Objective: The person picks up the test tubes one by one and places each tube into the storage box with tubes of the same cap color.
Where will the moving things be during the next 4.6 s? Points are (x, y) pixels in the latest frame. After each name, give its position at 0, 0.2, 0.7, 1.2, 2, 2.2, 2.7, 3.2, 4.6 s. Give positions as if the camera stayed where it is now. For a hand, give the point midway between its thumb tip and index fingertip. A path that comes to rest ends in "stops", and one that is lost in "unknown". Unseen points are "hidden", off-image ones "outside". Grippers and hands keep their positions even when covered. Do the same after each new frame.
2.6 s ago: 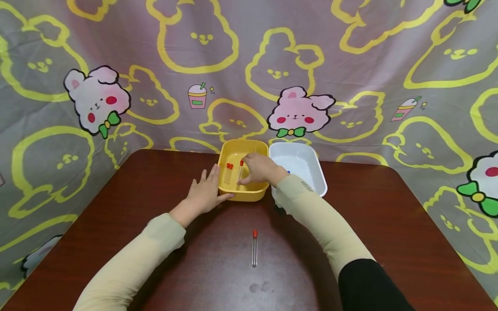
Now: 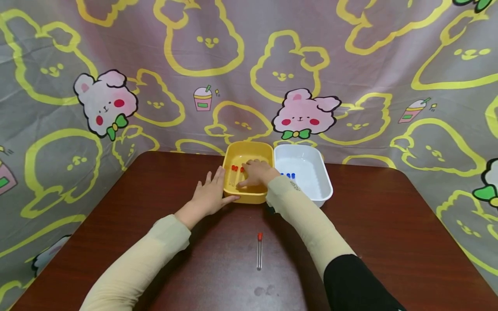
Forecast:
right hand: (239, 175) (238, 174) (237, 174) (241, 171) (252, 186) (256, 194) (259, 217) (261, 239) (256, 250)

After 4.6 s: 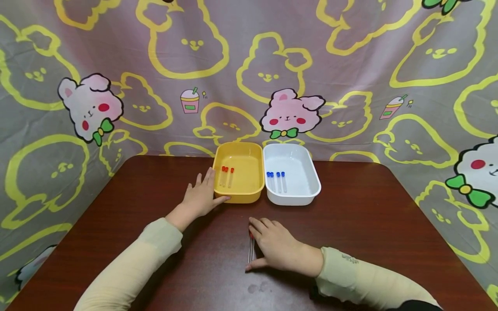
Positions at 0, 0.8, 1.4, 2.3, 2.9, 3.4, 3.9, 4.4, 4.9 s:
clear test tube with red cap: (251, 249) (254, 248) (254, 246) (254, 220) (252, 208) (251, 198) (247, 190) (243, 184) (242, 175)
right hand: (248, 248) (251, 248) (251, 245) (252, 218) (249, 206) (248, 196) (244, 189) (240, 183) (240, 174)

